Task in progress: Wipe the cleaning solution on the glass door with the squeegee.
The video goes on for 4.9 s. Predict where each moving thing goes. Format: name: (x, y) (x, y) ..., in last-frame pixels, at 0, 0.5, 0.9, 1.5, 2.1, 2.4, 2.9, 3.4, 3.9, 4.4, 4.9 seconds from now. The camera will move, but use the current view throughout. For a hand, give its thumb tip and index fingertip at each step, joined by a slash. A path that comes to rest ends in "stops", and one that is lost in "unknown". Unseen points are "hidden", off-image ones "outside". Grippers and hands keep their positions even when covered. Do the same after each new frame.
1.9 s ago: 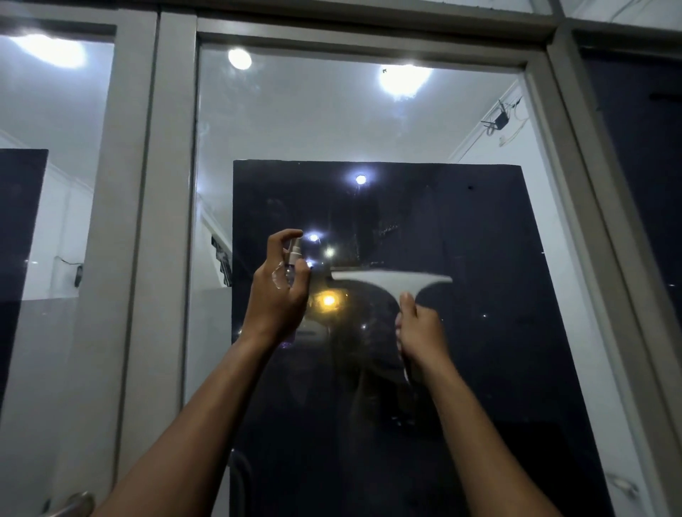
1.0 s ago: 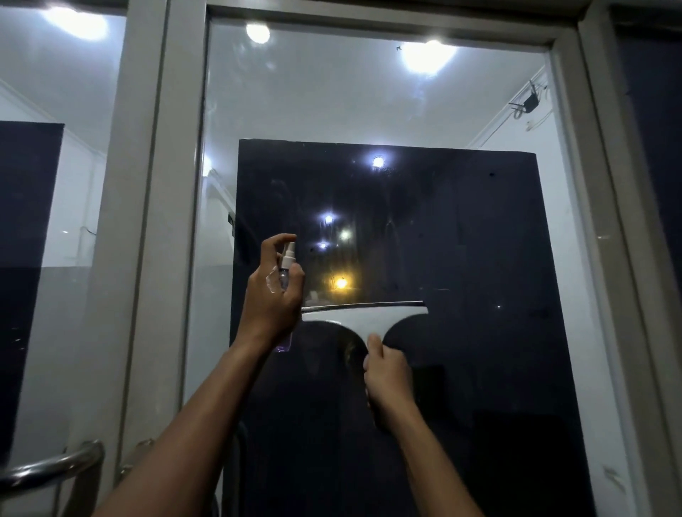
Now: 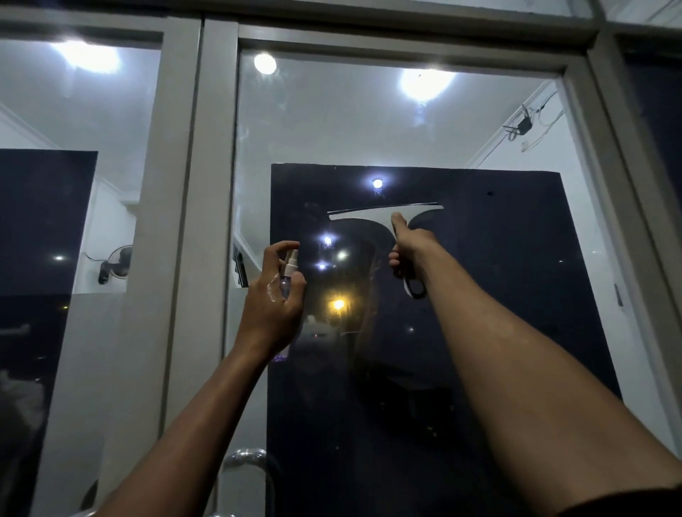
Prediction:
white squeegee: (392, 224) (390, 221) (396, 287) (369, 218) (354, 254) (366, 357) (367, 348) (344, 333) outside (402, 467) (429, 327)
small clear spray bottle: (287, 296) (296, 291) (302, 301) (289, 281) (263, 299) (265, 306) (266, 350) (253, 390) (273, 446) (283, 461) (348, 398)
left hand: (297, 269)/(296, 245) (308, 266)/(309, 241) (311, 274)/(313, 249) (303, 255)/(301, 229) (274, 271)/(272, 247) (277, 278)/(276, 252) (283, 318)/(279, 293) (268, 354)/(264, 329) (287, 411)/(282, 381) (297, 426)/(292, 393) (356, 370)/(352, 345)
right hand: (393, 215)/(396, 243) (390, 210)/(387, 240) (397, 276)/(391, 307) (374, 211)/(364, 239) (356, 244)/(346, 271) (371, 349)/(357, 388) (372, 344)/(359, 382) (348, 321)/(333, 352) outside (406, 471)/outside (433, 317)/(421, 349)

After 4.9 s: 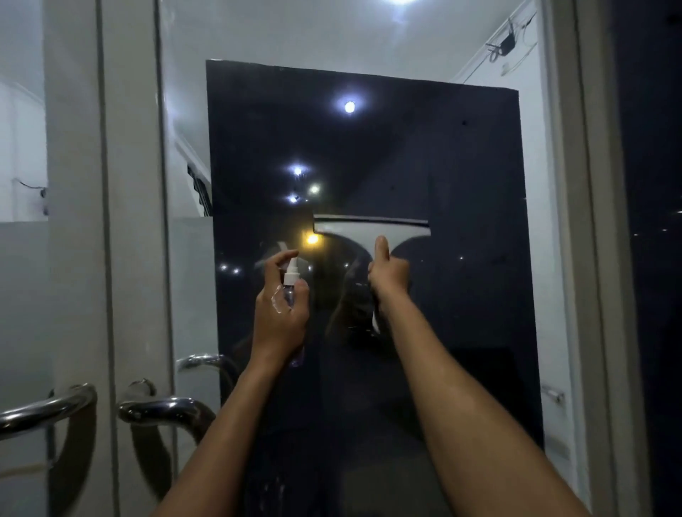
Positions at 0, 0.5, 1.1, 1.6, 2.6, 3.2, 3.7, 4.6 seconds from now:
white squeegee: (375, 243) (406, 431) (429, 159) (407, 111) (450, 351) (483, 223) (473, 150) (507, 382)
small clear spray bottle: (291, 302) (349, 324) (365, 207) (358, 156) (385, 241) (424, 170) (422, 189) (455, 237)
left hand: (299, 278)/(295, 255) (353, 303)/(354, 280) (374, 189)/(373, 166) (368, 134)/(370, 109) (395, 217)/(395, 194) (433, 152)/(435, 131) (432, 166)/(437, 145) (464, 218)/(464, 196)
right hand: (379, 233)/(367, 264) (407, 426)/(400, 470) (433, 156)/(418, 188) (411, 99)/(404, 123) (455, 343)/(447, 383) (486, 222)/(476, 253) (476, 139)/(466, 168) (504, 373)/(508, 413)

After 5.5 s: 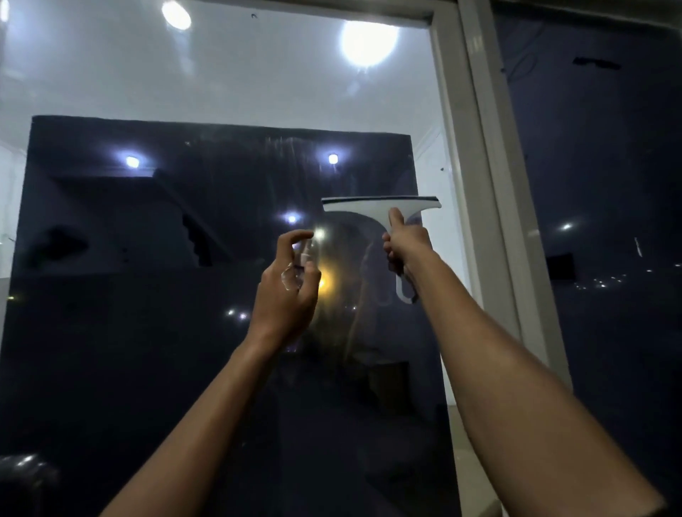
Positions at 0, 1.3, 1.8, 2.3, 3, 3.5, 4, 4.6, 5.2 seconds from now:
white squeegee: (389, 217) (398, 503) (384, 483) (360, 504) (382, 484) outside (374, 490) (302, 412) (380, 406)
small clear spray bottle: (300, 281) outside outside outside outside (264, 445) (266, 418) (246, 413) (242, 422)
left hand: (310, 257)/(311, 233) outside/(319, 493) outside outside/(270, 483) (264, 511)/(264, 473) (278, 418)/(272, 387) (279, 392)/(274, 364) (263, 386)/(255, 353) (258, 396)/(253, 363)
right hand: (392, 205)/(382, 237) (401, 496)/outside (395, 493)/outside (368, 500)/outside (391, 475)/outside outside (382, 496)/outside (295, 401)/(329, 437) (390, 394)/(405, 449)

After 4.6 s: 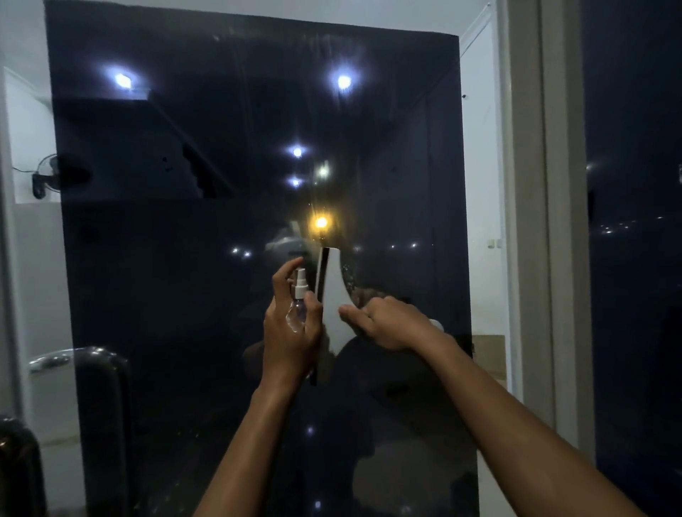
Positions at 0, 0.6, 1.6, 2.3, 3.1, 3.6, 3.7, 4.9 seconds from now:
white squeegee: (343, 316) (415, 312) (412, 407) (366, 281) (347, 259) (354, 482) (347, 459) (208, 514)
small clear spray bottle: (299, 310) (296, 318) (297, 351) (257, 340) (261, 369) (234, 447) (225, 461) outside
left hand: (313, 289)/(305, 259) (308, 298)/(303, 269) (310, 329)/(306, 299) (272, 319)/(267, 288) (277, 346)/(273, 314) (251, 421)/(249, 386) (244, 431)/(240, 397) outside/(79, 494)
right hand: (338, 306)/(366, 337) (426, 301)/(436, 347) (417, 406)/(402, 446) (372, 273)/(359, 301) (351, 251)/(335, 280) (353, 482)/outside (348, 463)/(338, 508) (209, 516)/outside

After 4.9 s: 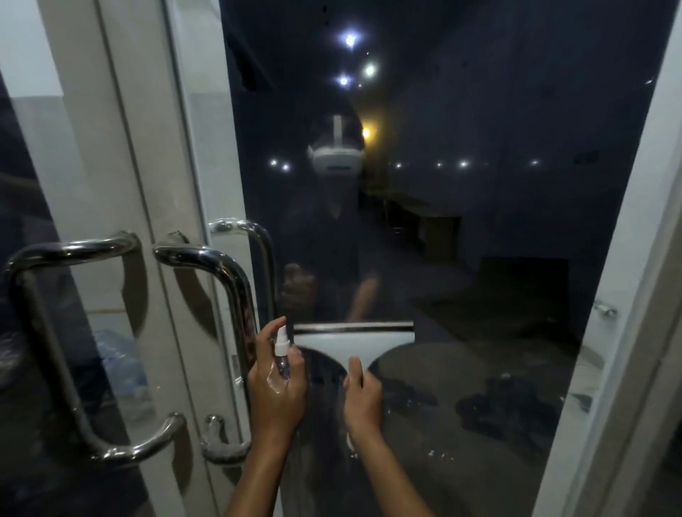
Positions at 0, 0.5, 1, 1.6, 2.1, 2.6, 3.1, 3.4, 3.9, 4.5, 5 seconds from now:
white squeegee: (355, 354) (352, 282) (368, 420) (325, 343) (336, 417) (347, 456) (374, 460) (414, 499) (510, 467) (526, 421) (496, 415)
small clear spray bottle: (283, 368) (269, 392) (271, 395) (238, 416) (235, 439) (235, 455) (304, 444) (355, 413) (469, 365) (482, 366) (450, 374)
left hand: (296, 346)/(288, 319) (283, 370)/(277, 342) (286, 374)/(281, 346) (253, 390)/(245, 363) (251, 415)/(246, 387) (253, 430)/(247, 398) (316, 423)/(315, 394) (359, 395)/(356, 368) (475, 350)/(465, 326) (490, 348)/(480, 327) (458, 359)/(459, 337)
right hand: (354, 355)/(347, 384) (352, 291)/(339, 321) (371, 420)/(358, 453) (325, 347)/(314, 375) (336, 422)/(324, 451) (347, 458)/(340, 488) (373, 465)/(380, 505) (414, 501)/outside (514, 470)/(533, 516) (538, 426)/(543, 461) (511, 418)/(527, 458)

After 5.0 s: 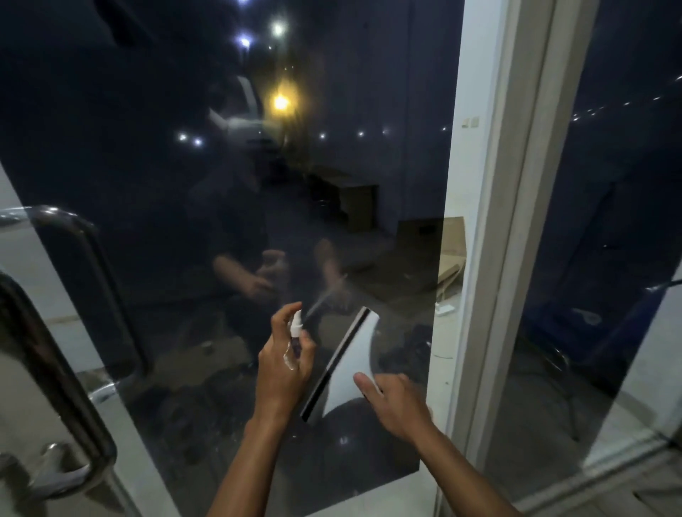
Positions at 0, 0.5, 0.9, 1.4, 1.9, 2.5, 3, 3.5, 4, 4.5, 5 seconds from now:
white squeegee: (353, 374) (344, 332) (399, 327) (424, 290) (415, 350) (432, 390) (425, 403) (354, 455) (243, 384) (352, 378) (311, 368)
small clear spray bottle: (295, 346) (283, 341) (321, 335) (355, 328) (362, 336) (371, 353) (312, 405) (234, 434) (208, 416) (232, 417) (239, 432)
left hand: (305, 330)/(302, 308) (292, 325)/(285, 300) (326, 322)/(321, 296) (362, 314)/(354, 290) (368, 320)/(360, 299) (374, 341)/(368, 315) (314, 386)/(304, 365) (242, 413)/(231, 390) (218, 397)/(206, 374) (241, 400)/(231, 375) (248, 413)/(237, 388)
right hand: (362, 374)/(381, 406) (344, 333)/(367, 350) (402, 326)/(425, 344) (430, 293)/(436, 324) (421, 351)/(408, 368) (437, 389)/(427, 416) (432, 398)/(422, 428) (362, 450)/(371, 495) (242, 389)/(267, 393) (354, 381)/(374, 404) (316, 370)/(303, 400)

